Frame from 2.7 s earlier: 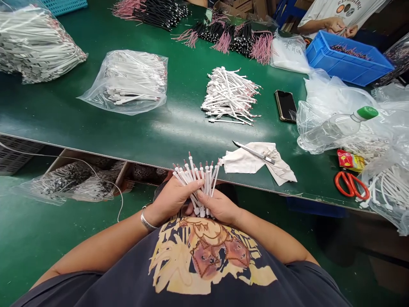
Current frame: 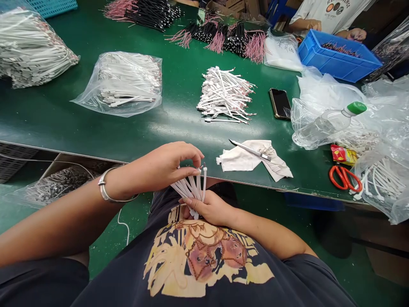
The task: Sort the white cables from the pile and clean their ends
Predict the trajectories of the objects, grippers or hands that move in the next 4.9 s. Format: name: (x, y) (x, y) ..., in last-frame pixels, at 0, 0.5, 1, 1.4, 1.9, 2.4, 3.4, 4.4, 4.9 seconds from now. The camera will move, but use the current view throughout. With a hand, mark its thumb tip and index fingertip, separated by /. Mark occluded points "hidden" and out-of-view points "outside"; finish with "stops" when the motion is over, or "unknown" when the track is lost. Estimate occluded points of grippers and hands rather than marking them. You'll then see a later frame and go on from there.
bundle of white cables: (193, 188) (192, 187) (192, 187) (192, 186) (186, 188) (179, 161) stops
left hand: (199, 172)/(198, 173) (200, 170)/(200, 170) (199, 171)/(195, 175) (200, 164)/(193, 167) (191, 204)/(202, 188) (186, 148)/(192, 146) (187, 151)/(192, 144) (183, 150)/(188, 143) (183, 150)/(188, 143)
right hand: (185, 199)/(187, 216) (185, 200)/(185, 216) (184, 200)/(184, 215) (185, 198)/(181, 211) (182, 205)/(182, 220) (206, 183)/(203, 174) (212, 167)/(206, 176) (205, 180)/(202, 182) (205, 182)/(201, 185)

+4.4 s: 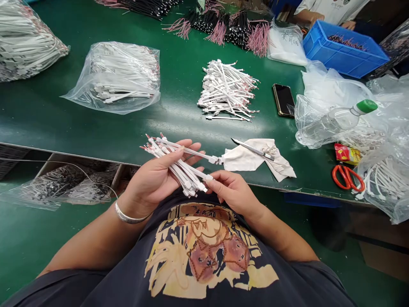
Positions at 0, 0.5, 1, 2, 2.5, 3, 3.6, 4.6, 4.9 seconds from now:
right hand: (207, 183)/(204, 184) (207, 184)/(203, 187) (204, 188)/(206, 188) (202, 188)/(200, 193) (202, 186)/(195, 187) (204, 185)/(200, 189) (198, 190)/(194, 191) (195, 194)/(195, 192) (196, 193)/(198, 195)

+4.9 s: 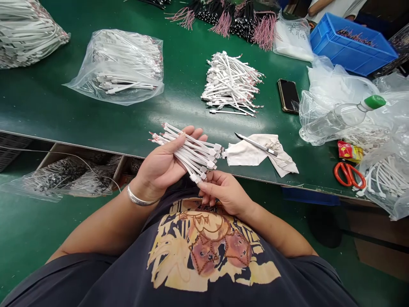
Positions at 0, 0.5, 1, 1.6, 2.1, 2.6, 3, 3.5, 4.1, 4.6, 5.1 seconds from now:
bundle of white cables: (189, 152) (193, 150) (176, 109) (199, 162) (198, 170) stops
left hand: (185, 137)/(192, 128) (191, 136)/(197, 129) (197, 119)/(209, 112) (200, 196)/(227, 173) (180, 180)/(184, 185) (190, 172)/(189, 182) (196, 173)/(195, 175) (197, 175)/(195, 180) (206, 177)/(207, 179) stops
right hand: (200, 185)/(201, 187) (196, 183)/(195, 185) (200, 185)/(188, 189) (192, 189)/(190, 180) (190, 186)/(182, 187) (190, 185)/(183, 189) (190, 186)/(184, 192) (193, 187)/(185, 194) (194, 191)/(187, 191) (194, 192)/(186, 189) (191, 191)/(186, 188)

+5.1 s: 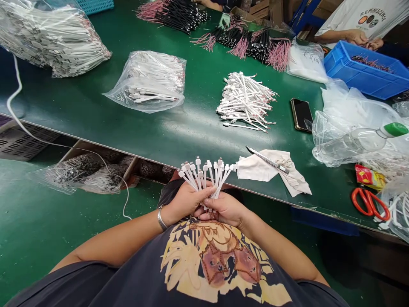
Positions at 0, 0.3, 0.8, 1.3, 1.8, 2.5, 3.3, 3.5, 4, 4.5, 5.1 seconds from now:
bundle of white cables: (207, 181) (208, 181) (207, 183) (209, 182) (210, 180) (209, 184) (195, 178) (200, 179) (202, 178) (203, 179) (208, 181)
pair of white cables: hidden hidden hidden (199, 175) (202, 166) (189, 124) (187, 120) stops
left hand: (215, 188)/(215, 190) (215, 187)/(214, 197) (193, 167)/(198, 153) (198, 163)/(200, 160) (200, 156)/(201, 153) (170, 124)/(169, 108) (196, 182)/(199, 191) (199, 186)/(201, 196) (198, 182)/(198, 194) (203, 180)/(207, 187) (200, 162)/(200, 168)
right hand: (201, 199)/(195, 195) (201, 198)/(200, 208) (200, 199)/(194, 199) (202, 197)/(195, 197) (204, 193)/(198, 191) (198, 196)/(196, 195) (184, 197)/(185, 203) (189, 198)/(187, 203) (192, 197)/(188, 197) (194, 197)/(192, 201) (197, 199)/(190, 198)

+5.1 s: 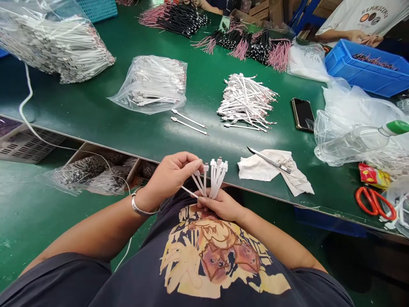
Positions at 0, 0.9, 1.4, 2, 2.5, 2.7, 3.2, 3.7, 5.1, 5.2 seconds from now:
bundle of white cables: (210, 181) (221, 185) (217, 185) (215, 184) (216, 184) (214, 184) (215, 184) (212, 181) (156, 101) (158, 107)
single white cable: (199, 181) (192, 138) stops
left hand: (202, 162)/(202, 168) (168, 193)/(183, 177) (220, 185)/(220, 187) (224, 187)/(223, 187) (223, 187)/(223, 181) (221, 187)/(221, 184) (220, 185)/(225, 183) (218, 182)/(226, 178) (131, 107)/(134, 109) (153, 120)/(156, 123)
right hand: (199, 199)/(192, 198) (206, 198)/(196, 200) (203, 206)/(193, 209) (206, 206)/(198, 209) (207, 205)/(200, 206) (206, 204)/(200, 206) (205, 204)/(200, 208) (206, 205)/(195, 210) (149, 105)/(155, 104) (152, 108)/(159, 104)

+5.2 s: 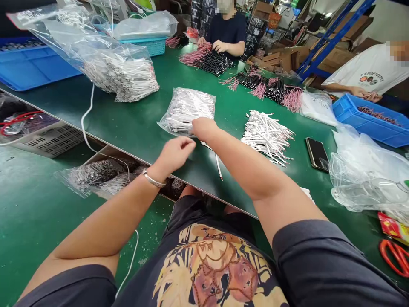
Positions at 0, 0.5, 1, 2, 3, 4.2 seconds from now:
left hand: (195, 144)/(195, 146) (218, 145)/(214, 147) (183, 153)/(185, 154) (148, 211)/(144, 209) (125, 234)/(128, 235) (129, 240)/(132, 241)
right hand: (190, 132)/(194, 128) (272, 191)/(268, 185) (238, 261)/(230, 252) (212, 224)/(210, 223) (157, 208)/(161, 205) (174, 189)/(178, 189)

